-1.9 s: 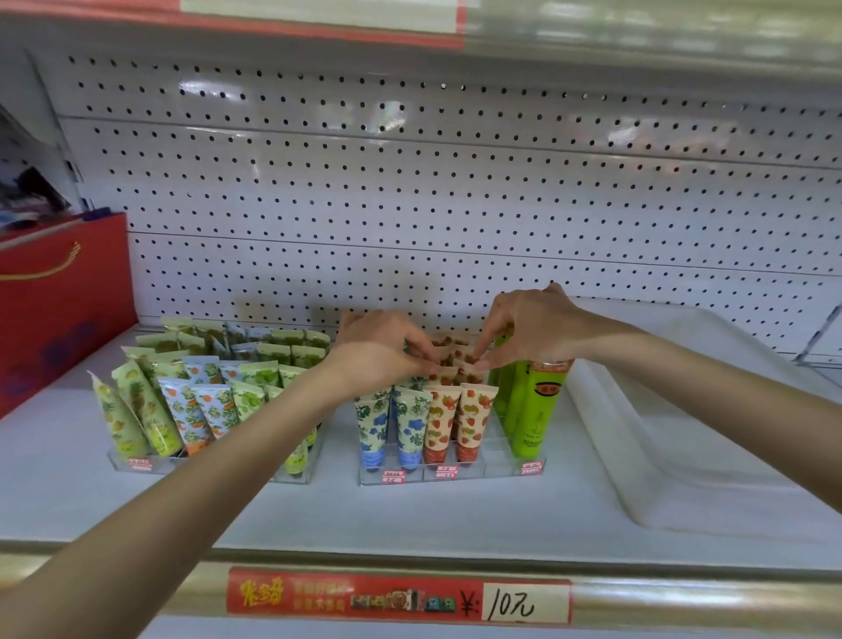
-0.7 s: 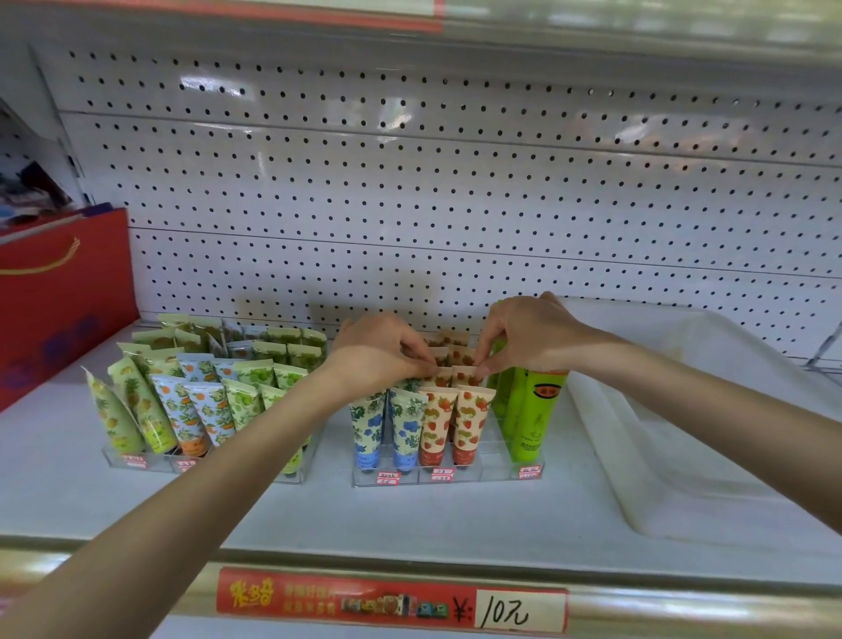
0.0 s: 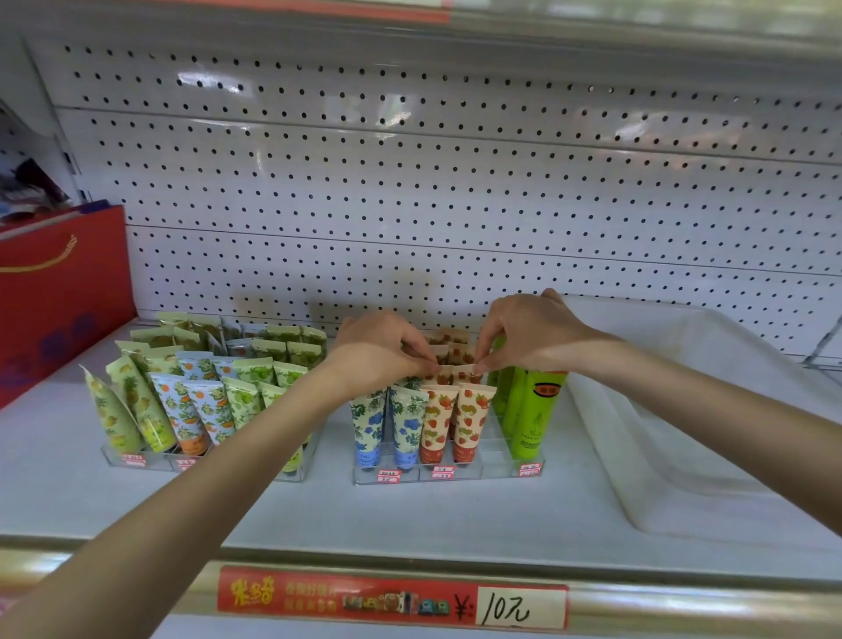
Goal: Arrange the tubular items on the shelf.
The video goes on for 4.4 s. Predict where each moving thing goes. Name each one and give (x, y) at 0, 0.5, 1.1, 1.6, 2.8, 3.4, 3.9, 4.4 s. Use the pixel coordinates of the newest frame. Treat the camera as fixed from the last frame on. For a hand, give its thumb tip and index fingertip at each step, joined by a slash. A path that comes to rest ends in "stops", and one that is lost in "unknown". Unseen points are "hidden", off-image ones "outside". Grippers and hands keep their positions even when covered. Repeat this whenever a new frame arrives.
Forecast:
left hand: (449, 362)/(442, 356) (449, 363)/(441, 358) (438, 323)/(428, 317) (442, 328)/(436, 323) (437, 323)/(428, 319) (384, 326)/(378, 324) (369, 347)/(365, 344) (369, 347)/(366, 343)
right hand: (466, 361)/(474, 355) (464, 347)/(471, 341) (450, 326)/(452, 317) (457, 334)/(459, 326) (456, 334)/(458, 325) (424, 311)/(427, 308) (393, 358)/(395, 348) (394, 354)/(398, 348)

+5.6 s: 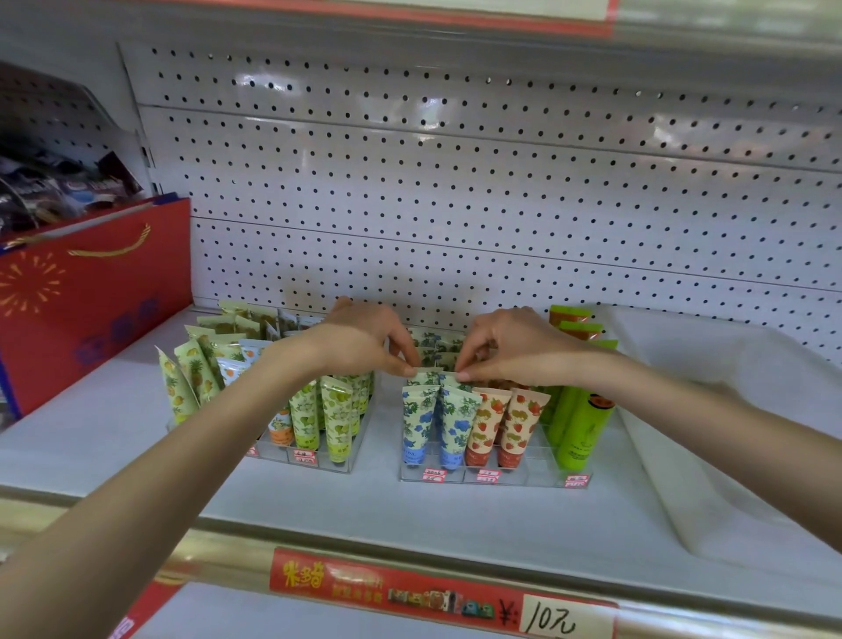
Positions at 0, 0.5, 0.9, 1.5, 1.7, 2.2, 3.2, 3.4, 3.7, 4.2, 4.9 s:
yellow-green pineapple tube: (199, 372) (199, 372) (199, 372) (199, 372) (199, 372) (199, 372) (199, 372) (199, 372) (199, 372) (199, 372) (198, 391)
blueberry tube with blue cap: (457, 427) (457, 427) (455, 427) (454, 428) (453, 429) (448, 443) stops
left hand: (424, 369)/(424, 363) (427, 368)/(429, 358) (426, 386)/(420, 377) (426, 389)/(421, 384) (426, 390)/(419, 384) (418, 383)/(413, 375) (126, 305)/(149, 317) (135, 313)/(147, 320) (165, 335)/(174, 334) (178, 339)/(186, 338) (186, 349)/(183, 342)
right hand: (450, 377)/(449, 374) (446, 367)/(448, 363) (452, 400)/(452, 390) (450, 398)/(452, 394) (450, 397)/(451, 394) (466, 336)/(468, 338) (260, 307)/(275, 320) (217, 329)/(237, 334) (191, 320)/(201, 323) (194, 316)/(197, 319) (173, 340)/(189, 338)

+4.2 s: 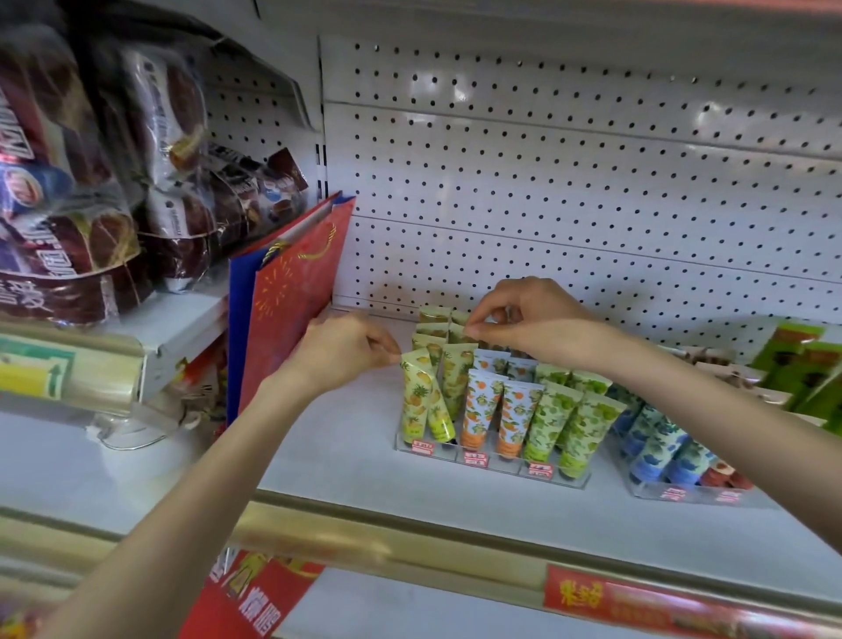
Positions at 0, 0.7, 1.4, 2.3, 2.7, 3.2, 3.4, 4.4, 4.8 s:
left hand: (400, 346)/(401, 344) (420, 358)/(425, 351) (420, 366)/(417, 360) (423, 358)/(415, 354) (427, 360)/(416, 356) (431, 330)/(429, 321) (429, 334)/(427, 328) (428, 316)/(424, 312) (425, 321)/(424, 318)
right hand: (461, 328)/(461, 331) (427, 351)/(432, 348) (440, 359)/(451, 363) (450, 368)/(456, 365) (445, 372)/(452, 366) (453, 336)/(457, 332) (445, 345)/(455, 342) (461, 312)/(468, 315) (462, 328)/(465, 328)

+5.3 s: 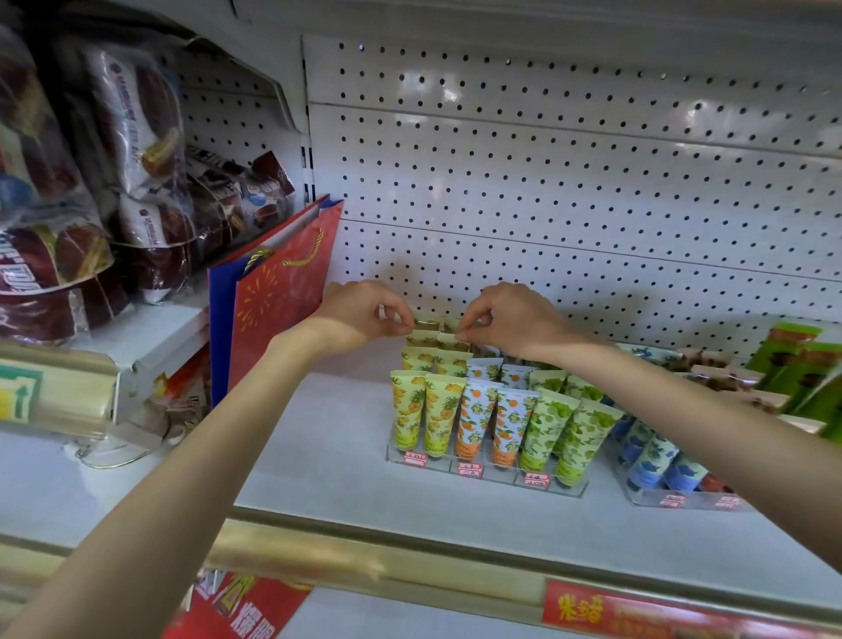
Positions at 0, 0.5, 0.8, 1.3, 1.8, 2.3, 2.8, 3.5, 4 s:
left hand: (414, 326)/(417, 326) (417, 329)/(419, 325) (454, 318)/(453, 310) (463, 332)/(461, 327) (465, 334)/(463, 329) (489, 330)/(487, 325) (496, 369)/(492, 358) (504, 374)/(497, 366) (539, 390)/(532, 384)
right hand: (451, 333)/(458, 334) (465, 314)/(468, 320) (499, 320)/(503, 322) (487, 340)/(493, 345) (482, 342)/(488, 342) (505, 339)/(508, 338) (506, 370)/(510, 365) (553, 329)/(558, 339) (554, 391)/(558, 391)

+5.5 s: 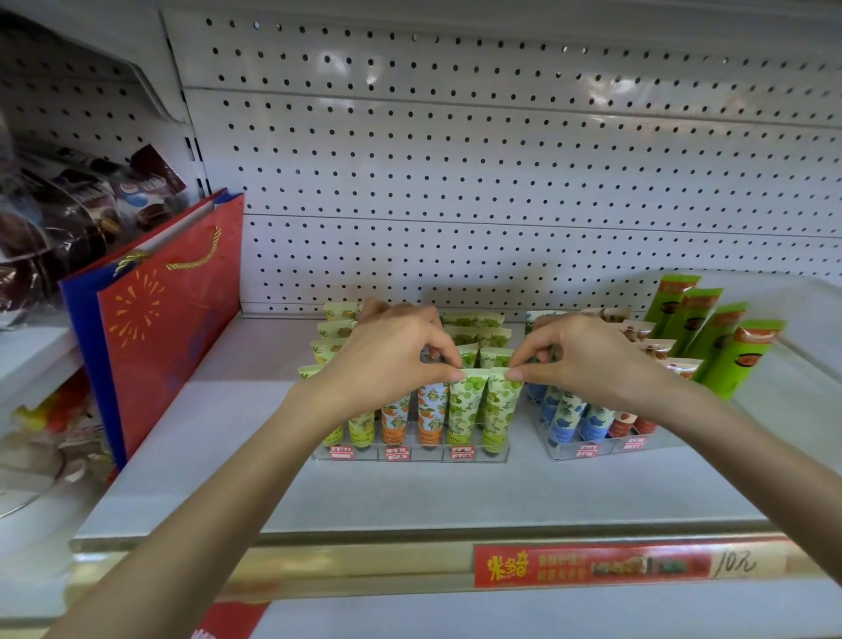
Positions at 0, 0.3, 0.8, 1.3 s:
left hand: (472, 369)/(465, 360) (469, 339)/(465, 338) stops
right hand: (500, 372)/(506, 374) (507, 362)/(510, 363) (505, 350)/(507, 351) (505, 348)/(507, 348)

